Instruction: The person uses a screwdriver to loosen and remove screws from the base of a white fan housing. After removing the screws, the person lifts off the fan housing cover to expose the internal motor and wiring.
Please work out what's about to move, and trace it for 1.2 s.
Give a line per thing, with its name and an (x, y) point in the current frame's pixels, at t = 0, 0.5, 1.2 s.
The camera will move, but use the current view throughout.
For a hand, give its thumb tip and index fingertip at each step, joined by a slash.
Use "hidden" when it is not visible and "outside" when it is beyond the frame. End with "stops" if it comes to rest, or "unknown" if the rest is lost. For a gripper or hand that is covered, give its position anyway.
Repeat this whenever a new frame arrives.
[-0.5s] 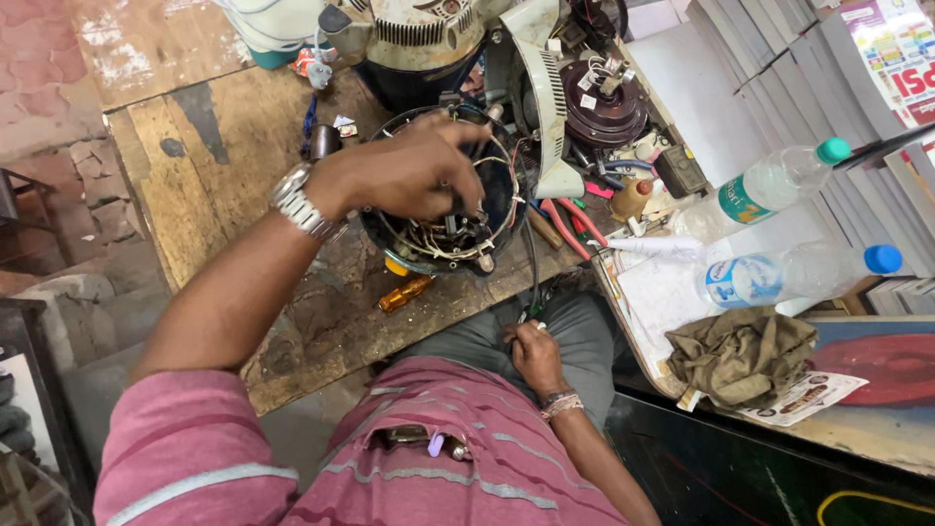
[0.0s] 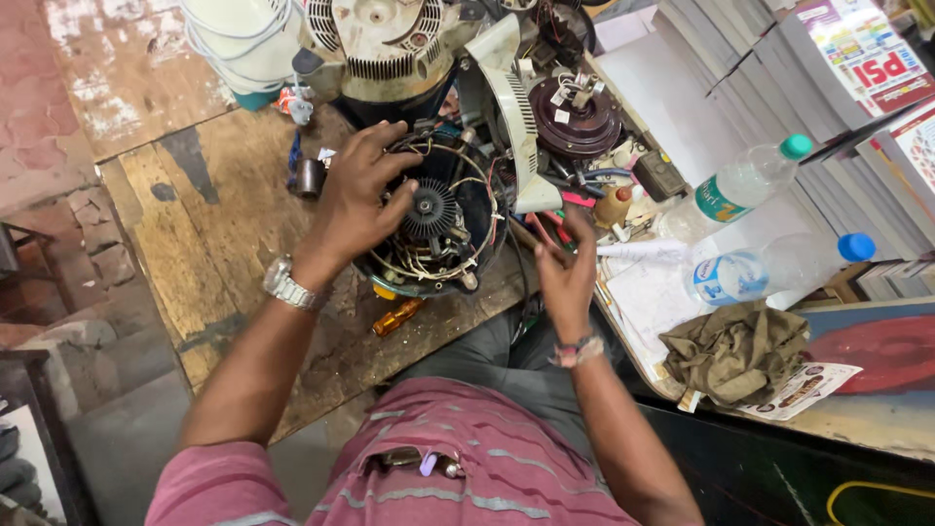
left hand: (411, 187)/(413, 158) (427, 201)/(417, 161) (496, 172)/(492, 153)
right hand: (541, 246)/(569, 218) (539, 185)/(536, 173) (551, 183)/(555, 169)

